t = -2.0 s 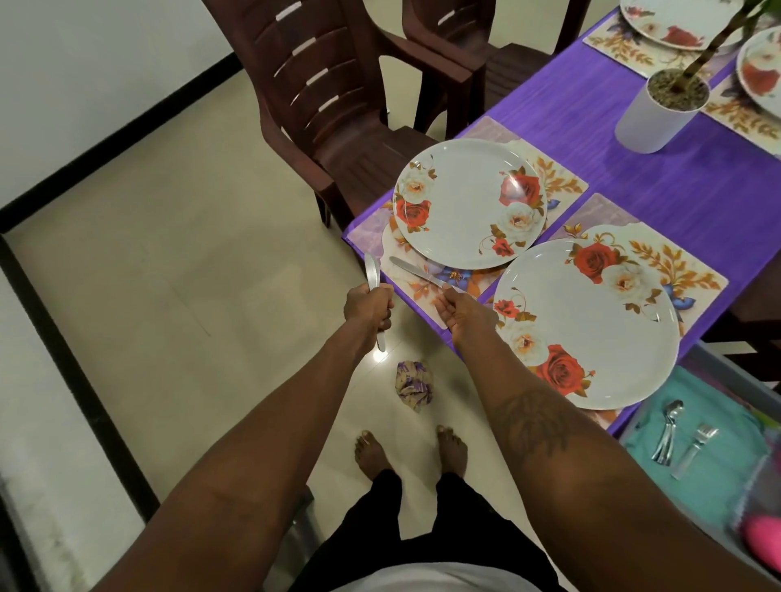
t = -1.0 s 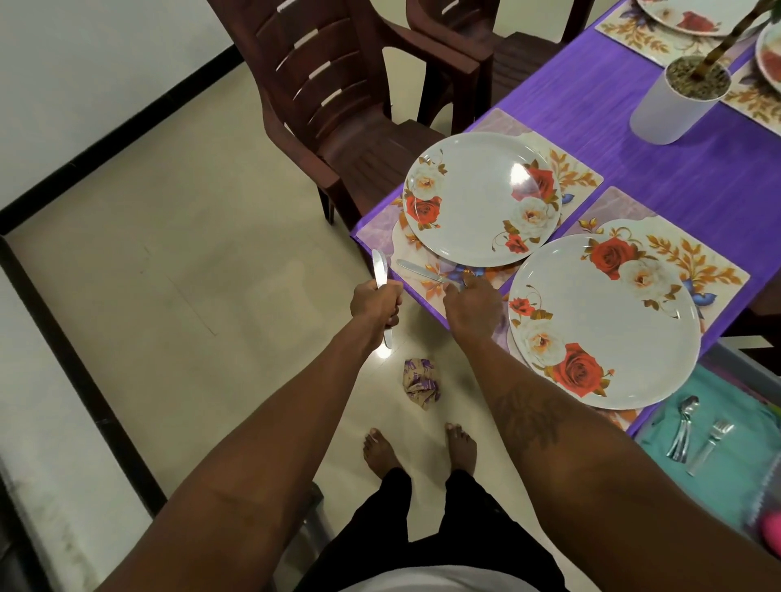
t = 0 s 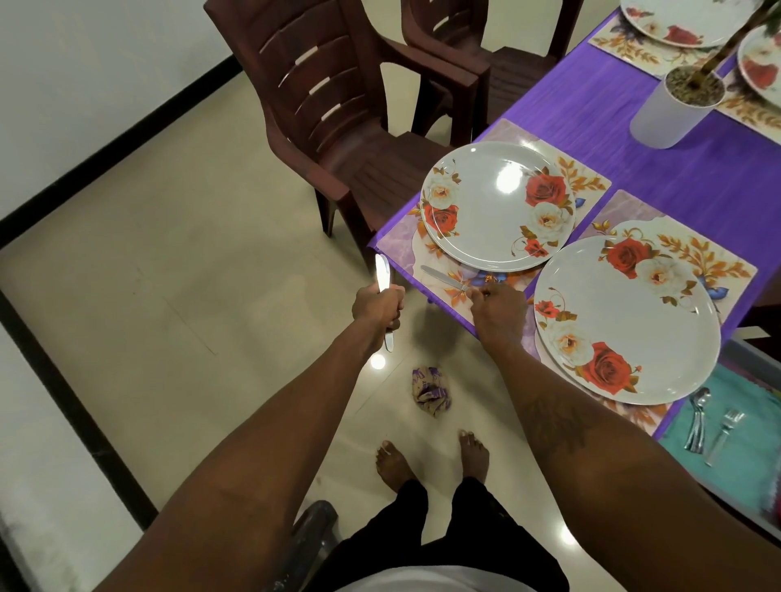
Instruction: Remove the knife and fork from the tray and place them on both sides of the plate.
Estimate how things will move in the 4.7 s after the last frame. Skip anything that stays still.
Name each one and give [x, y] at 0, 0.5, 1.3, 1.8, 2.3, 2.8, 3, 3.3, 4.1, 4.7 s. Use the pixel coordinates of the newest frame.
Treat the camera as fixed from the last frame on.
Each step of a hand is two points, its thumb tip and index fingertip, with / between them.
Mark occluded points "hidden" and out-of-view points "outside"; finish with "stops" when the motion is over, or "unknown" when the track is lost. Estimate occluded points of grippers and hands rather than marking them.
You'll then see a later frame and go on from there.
silver table knife: [454, 282] [456, 283] [481, 294] [481, 294] hidden hidden hidden hidden hidden hidden
silver table knife: hidden hidden hidden [285, 254] [183, 164] [144, 73] [127, 28] outside outside outside
silver table knife: [386, 303] [392, 302] [385, 290] [281, 258] [178, 167] [142, 76] [124, 30] outside outside outside
left hand: [397, 295]/[400, 302] [404, 299]/[406, 302] [392, 283]/[401, 284] [284, 249]/[300, 254] [179, 161]/[195, 162] [139, 65]/[150, 74] [124, 19]/[134, 28] outside outside outside
right hand: [474, 288]/[480, 295] [472, 289]/[479, 296] [420, 272]/[414, 287] [285, 237]/[284, 249] [184, 151]/[188, 162] [140, 52]/[145, 63] [129, 10]/[130, 19] outside outside outside

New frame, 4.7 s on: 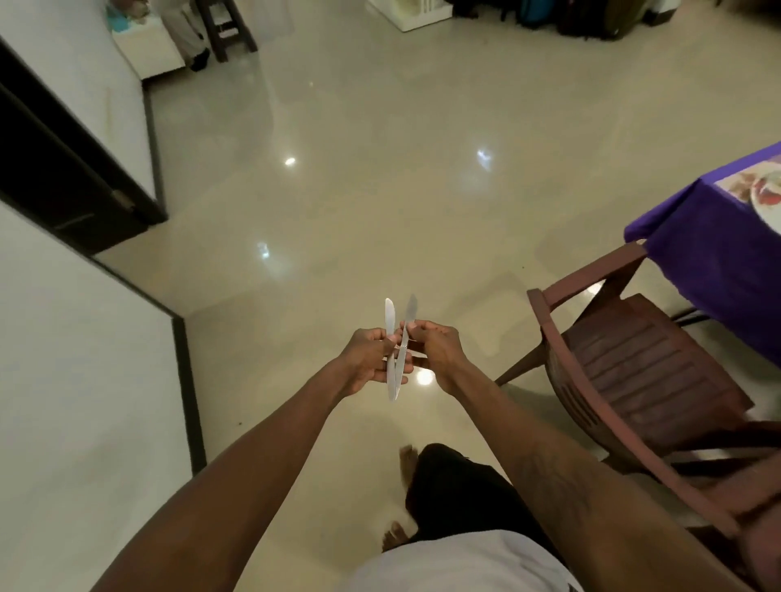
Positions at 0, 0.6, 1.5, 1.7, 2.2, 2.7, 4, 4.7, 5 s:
silver table knife: [404, 345] [507, 189] [718, 168] [765, 177] [765, 176] [748, 173] [741, 176] stops
silver table knife: [392, 349] [502, 175] [700, 119] [757, 128] [767, 136] [756, 139] [753, 142] [776, 75] outside
left hand: [400, 337]/[402, 347] [506, 184]/[503, 193] [700, 148]/[693, 150] [748, 156]/[744, 161] [750, 163]/[750, 165] [741, 168]/[740, 168] [748, 170]/[743, 172] [772, 106]/[773, 108] outside
right hand: [412, 329]/[402, 331] [514, 174]/[512, 178] [725, 157]/[723, 156] [769, 166]/[767, 166] [762, 171]/[770, 171] [752, 168]/[753, 169] [746, 165]/[740, 176] outside/[762, 111] outside

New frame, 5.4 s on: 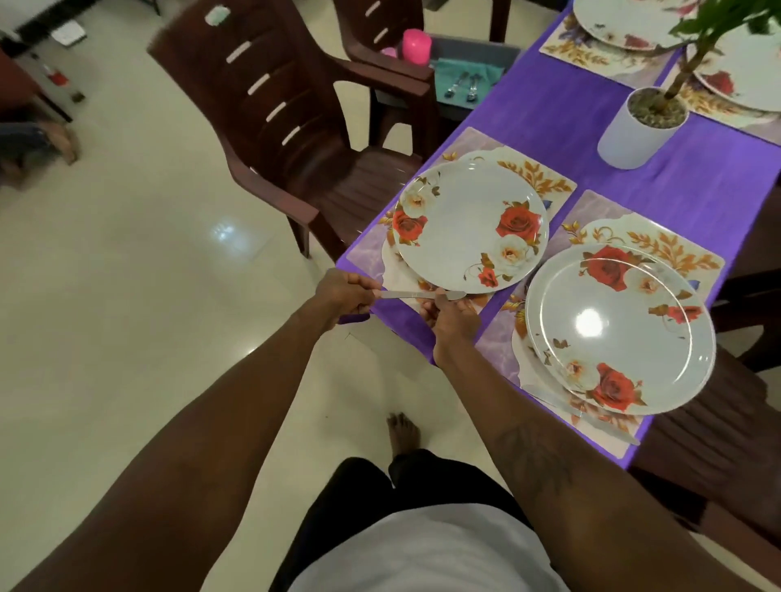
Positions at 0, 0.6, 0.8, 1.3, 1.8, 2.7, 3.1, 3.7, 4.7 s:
silver table knife: [415, 294] [395, 268] [388, 268] [391, 271] [379, 270] hidden hidden hidden hidden
left hand: [376, 297]/[375, 294] [381, 256]/[374, 252] [375, 254]/[365, 251] [365, 256]/[365, 241] [288, 231]/[289, 221] [138, 94]/[145, 84] [161, 8]/outside outside [443, 39]/[445, 42]
right hand: [438, 296]/[433, 302] [416, 293]/[425, 299] [409, 290]/[414, 298] [404, 295]/[408, 298] [296, 222]/[296, 225] [137, 58]/[149, 63] outside outside [433, 55]/[440, 62]

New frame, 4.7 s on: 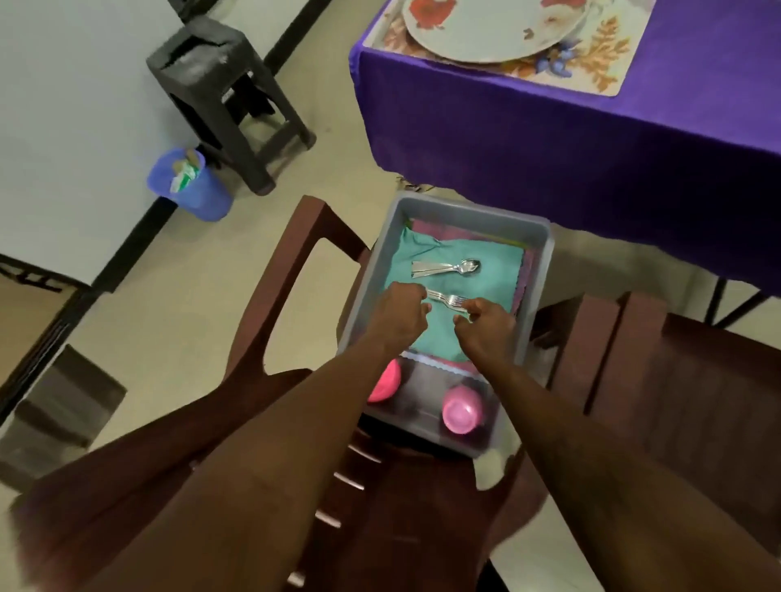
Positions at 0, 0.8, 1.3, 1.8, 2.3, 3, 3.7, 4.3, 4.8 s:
bunch of silver forks: [442, 298] [447, 306] [435, 279] [319, 303] [113, 322] [121, 166] [241, 57] outside outside
left hand: [424, 304]/[418, 302] [426, 315]/[429, 314] [427, 282]/[434, 293] [302, 299]/[313, 316] [60, 332]/[91, 339] [81, 147]/[97, 162] [219, 34]/[226, 45] outside outside
right hand: [458, 319]/[462, 307] [460, 314]/[457, 304] [433, 279]/[436, 278] [294, 265]/[299, 278] [29, 302]/[76, 321] [84, 127]/[94, 146] [244, 16]/[235, 31] outside outside

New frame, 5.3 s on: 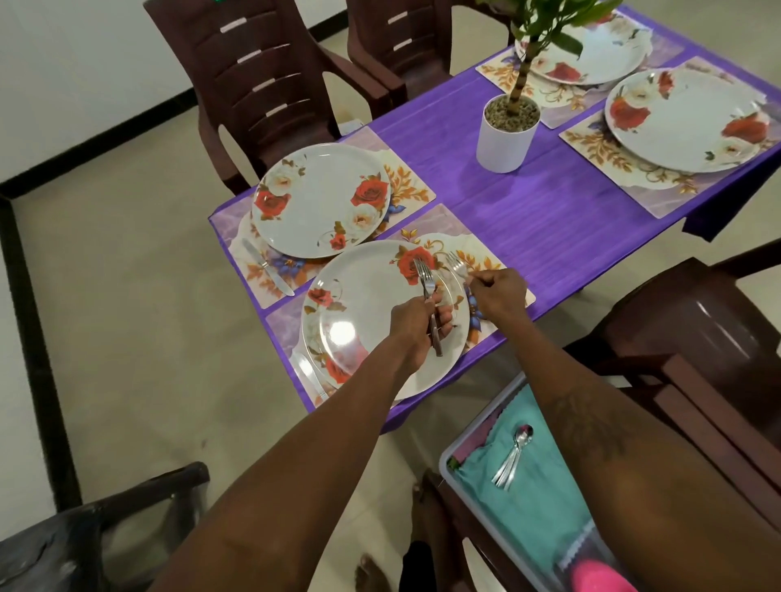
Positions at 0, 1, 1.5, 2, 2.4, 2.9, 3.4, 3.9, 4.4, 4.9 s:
bunch of silver forks: [431, 306] [429, 302] [354, 323] [305, 315] [323, 327] [281, 339] [197, 309] [167, 238] [222, 141] [308, 110]
silver fork: hidden hidden hidden [300, 320] [321, 332] [285, 338] [195, 292] [171, 223] [225, 136] [302, 107]
left hand: [438, 299]/[447, 304] [439, 302]/[445, 305] [357, 322]/[362, 321] [312, 318]/[316, 315] [330, 329]/[334, 328] [289, 335]/[294, 335] [206, 309]/[215, 311] [178, 235]/[182, 238] [231, 148]/[228, 148] [306, 123]/[302, 125]
right hand: [475, 277]/[474, 275] [447, 268]/[443, 271] [365, 298]/[359, 301] [322, 289]/[318, 297] [331, 311]/[327, 315] [295, 316]/[299, 321] [224, 278]/[223, 284] [199, 221]/[201, 222] [245, 148]/[254, 157] [326, 120]/[337, 138]

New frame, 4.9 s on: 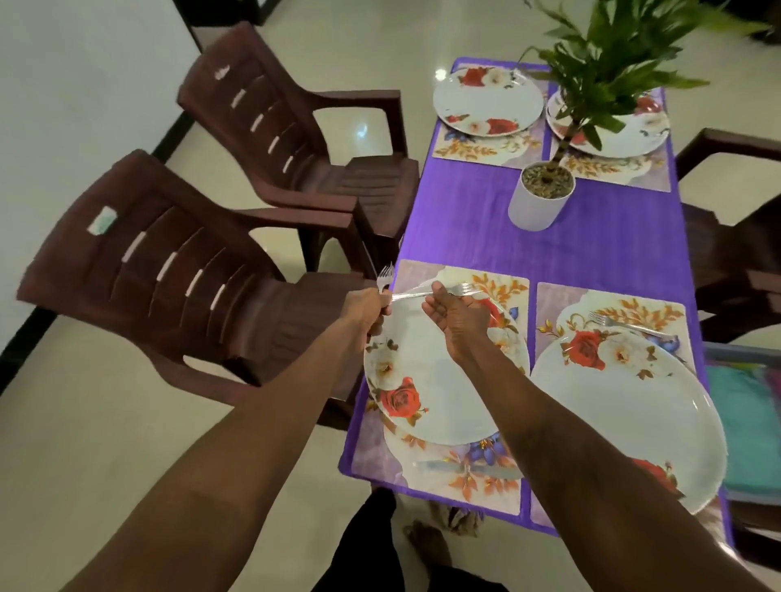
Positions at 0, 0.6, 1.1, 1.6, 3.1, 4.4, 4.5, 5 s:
bunch of silver forks: [382, 286] [391, 251] [401, 255] [404, 253] [573, 486] outside outside outside
silver fork: [433, 293] [439, 260] [442, 268] [444, 269] [504, 349] hidden hidden hidden
left hand: [385, 298]/[390, 304] [407, 263]/[400, 273] [413, 268]/[406, 274] [418, 260]/[409, 274] [580, 473]/[609, 497] outside outside outside
right hand: [433, 285]/[436, 293] [446, 261]/[449, 269] [478, 275]/[484, 288] [485, 275]/[488, 290] [605, 454]/[597, 436] outside outside outside

